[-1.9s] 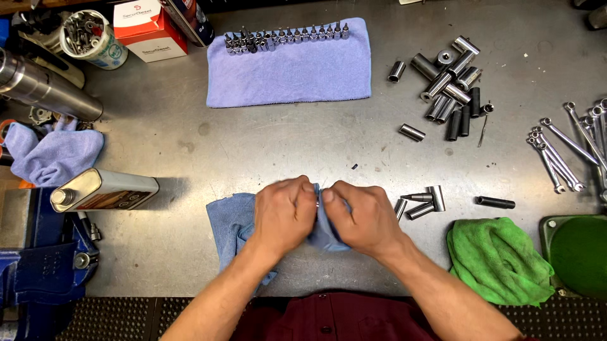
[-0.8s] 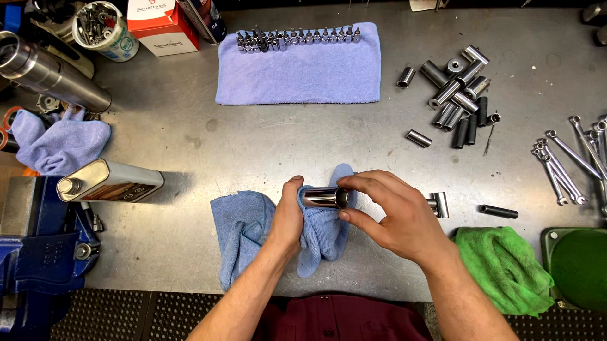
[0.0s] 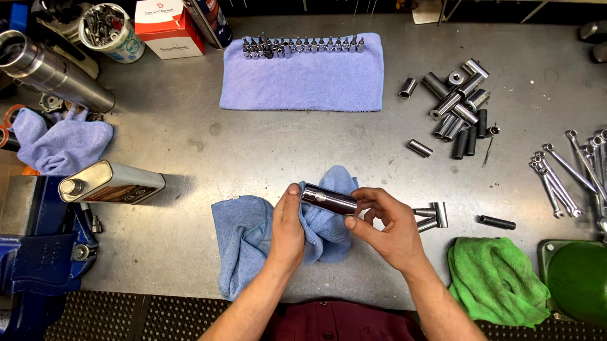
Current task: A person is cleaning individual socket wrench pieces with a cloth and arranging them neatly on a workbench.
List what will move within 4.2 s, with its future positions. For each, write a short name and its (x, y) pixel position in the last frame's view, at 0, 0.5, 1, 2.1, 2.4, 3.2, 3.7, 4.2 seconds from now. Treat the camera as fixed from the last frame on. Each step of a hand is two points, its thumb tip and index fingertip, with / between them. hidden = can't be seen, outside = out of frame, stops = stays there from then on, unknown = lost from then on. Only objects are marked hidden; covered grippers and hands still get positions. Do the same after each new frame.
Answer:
large chrome deep socket: (329, 200) (331, 218) (333, 209) (226, 51) (242, 49) (250, 46) (246, 53) (246, 53)
left hand: (292, 190)/(312, 192) (304, 226)/(301, 200) (313, 227)/(310, 206) (218, 50)/(217, 38) (236, 47)/(233, 37) (249, 47)/(240, 25) (315, 217)/(312, 205) (299, 220)/(312, 207)
right hand: (347, 222)/(353, 197) (341, 218)/(342, 204) (358, 213)/(351, 191) (354, 177)/(346, 173) (356, 184)/(347, 180) (354, 184)/(345, 182) (433, 166)/(432, 157) (420, 162)/(424, 156)

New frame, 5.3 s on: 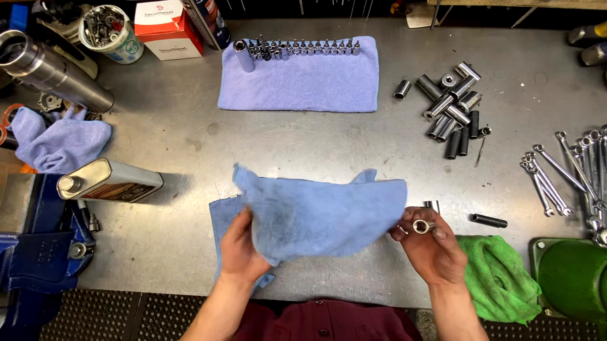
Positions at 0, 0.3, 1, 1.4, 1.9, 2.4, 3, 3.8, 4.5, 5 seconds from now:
slim chrome deep socket: (422, 226) (375, 228) (330, 227) (332, 224) (334, 224) (330, 215) (327, 216) (322, 222) hidden hidden
light blue microfiber cloth: (318, 216) (320, 220) (332, 226) (331, 234) (330, 223) (342, 241) (335, 232) (328, 241) (328, 234) (337, 239)
left hand: (249, 210)/(266, 201) (279, 223)/(279, 227) (317, 220)/(312, 243) (313, 220)/(322, 227) (320, 239)/(330, 214) (322, 230)/(328, 238) (321, 233)/(315, 248) (316, 213)/(327, 216) (300, 208)/(307, 215) (306, 226)/(317, 210)
right hand: (436, 231)/(419, 222) (386, 236)/(377, 220) (333, 233)/(330, 216) (345, 230)/(338, 212) (343, 228)/(333, 208) (352, 271)/(357, 269) (348, 225)/(341, 217) (321, 234)/(319, 212) (322, 228)/(319, 218) (331, 232)/(329, 233)

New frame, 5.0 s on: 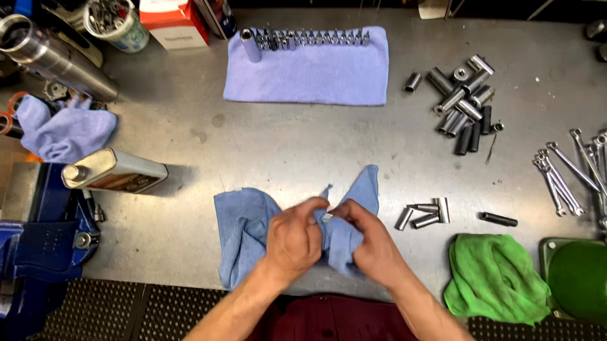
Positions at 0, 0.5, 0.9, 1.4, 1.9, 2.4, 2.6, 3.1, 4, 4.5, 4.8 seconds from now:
light blue microfiber cloth: (341, 232) (343, 224) (346, 229) (338, 223) (334, 220) (328, 216) (332, 225) (323, 210) (320, 213) (316, 217) (323, 221)
left hand: (312, 219)/(322, 203) (304, 198)/(317, 187) (315, 213)/(334, 207) (315, 197)/(328, 181) (314, 223)/(319, 202) (307, 195)/(322, 181) (318, 215)/(327, 198) (295, 198)/(304, 187) (296, 187)/(308, 186) (295, 186)/(306, 176) (298, 191)/(310, 177)
right hand: (337, 225)/(334, 227) (340, 224)/(337, 227) (342, 234)/(337, 242) (346, 222)/(334, 218) (341, 212)/(335, 209) (343, 208)/(337, 201) (346, 202)/(328, 203) (344, 208)/(337, 199) (332, 204)/(327, 200) (327, 208)/(323, 206) (323, 203)/(316, 197)

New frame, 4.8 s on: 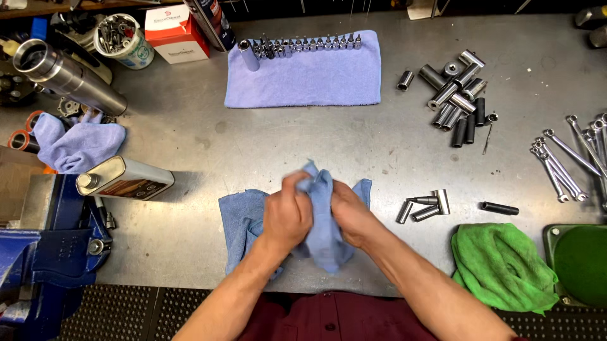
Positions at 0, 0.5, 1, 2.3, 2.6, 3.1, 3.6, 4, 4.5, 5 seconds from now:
slim chrome deep socket: hidden (304, 193) hidden (303, 194) (302, 195) (294, 188) (311, 185) (312, 191) (294, 175) (272, 92)
light blue microfiber cloth: (322, 218) (320, 217) (319, 217) (315, 213) (315, 210) (323, 211) (335, 218) stops
left hand: (297, 190)/(308, 176) (289, 183)/(305, 174) (311, 188)/(313, 176) (296, 209)/(292, 187) (296, 201)/(292, 188) (272, 187)/(286, 198) (294, 192)/(293, 182) (293, 202)/(294, 185) (252, 190)/(249, 172) (193, 189)/(203, 183)
right hand: (322, 200)/(314, 195) (327, 191)/(315, 187) (320, 206)/(317, 184) (324, 188)/(313, 183) (326, 196)/(320, 189) (335, 196)/(333, 190) (328, 193)/(325, 173) (330, 199)/(328, 181) (307, 188)/(315, 169) (283, 101)/(284, 87)

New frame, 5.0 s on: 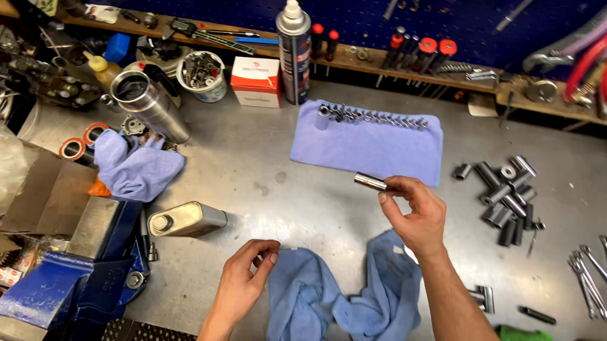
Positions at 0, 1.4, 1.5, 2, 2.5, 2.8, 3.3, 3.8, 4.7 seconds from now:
slim chrome deep socket: (371, 182) (338, 139) (331, 143) (322, 146) (317, 140) stops
light blue microfiber cloth: (384, 294) (384, 294) (384, 294) (384, 294) (384, 294) (384, 294) (384, 294) (381, 290) (354, 284)
left hand: (273, 257)/(280, 250) (284, 205)/(290, 201) (283, 207)/(289, 204) (280, 225)/(285, 223) (280, 234)/(285, 233) (282, 237)/(287, 235) (327, 252)/(332, 251) (399, 298)/(386, 269) (314, 281)/(327, 280)
right hand: (383, 195)/(389, 184) (345, 145)/(348, 141) (339, 148)/(340, 142) (326, 152)/(327, 142) (316, 146)/(319, 139) (326, 152)/(329, 138) (441, 253)/(438, 243) (528, 302)/(523, 293) (483, 195)/(505, 189)

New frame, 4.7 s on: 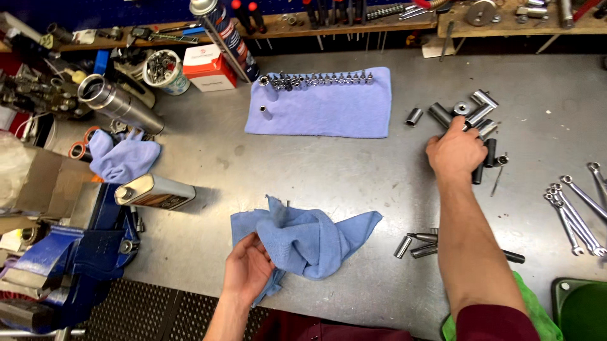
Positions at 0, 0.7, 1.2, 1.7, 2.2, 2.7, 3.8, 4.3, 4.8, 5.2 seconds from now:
wide chrome deep socket: hidden (306, 216) (278, 234) (326, 223) (345, 225) (346, 231) (248, 236) (247, 226) (241, 226) (235, 232)
light blue microfiber cloth: (311, 242) (301, 229) (296, 252) (266, 209) (271, 207) (269, 209) (283, 207) (272, 220) (280, 214) (281, 215)
left hand: (252, 235)/(263, 233) (276, 226)/(286, 231) (277, 233)/(285, 244) (222, 209)/(252, 210) (192, 220)/(235, 229) (202, 250)/(216, 241) (240, 211)/(268, 221) (220, 213)/(257, 226) (219, 195)/(269, 208) (222, 201)/(260, 211)
right hand: (437, 139)/(458, 128) (304, 238)/(319, 211) (287, 252)/(291, 226) (335, 227)/(339, 224) (344, 229)/(348, 228) (345, 237)/(351, 234) (241, 242)/(250, 247) (252, 219)/(256, 223) (240, 249)/(244, 208) (228, 251)/(235, 214)

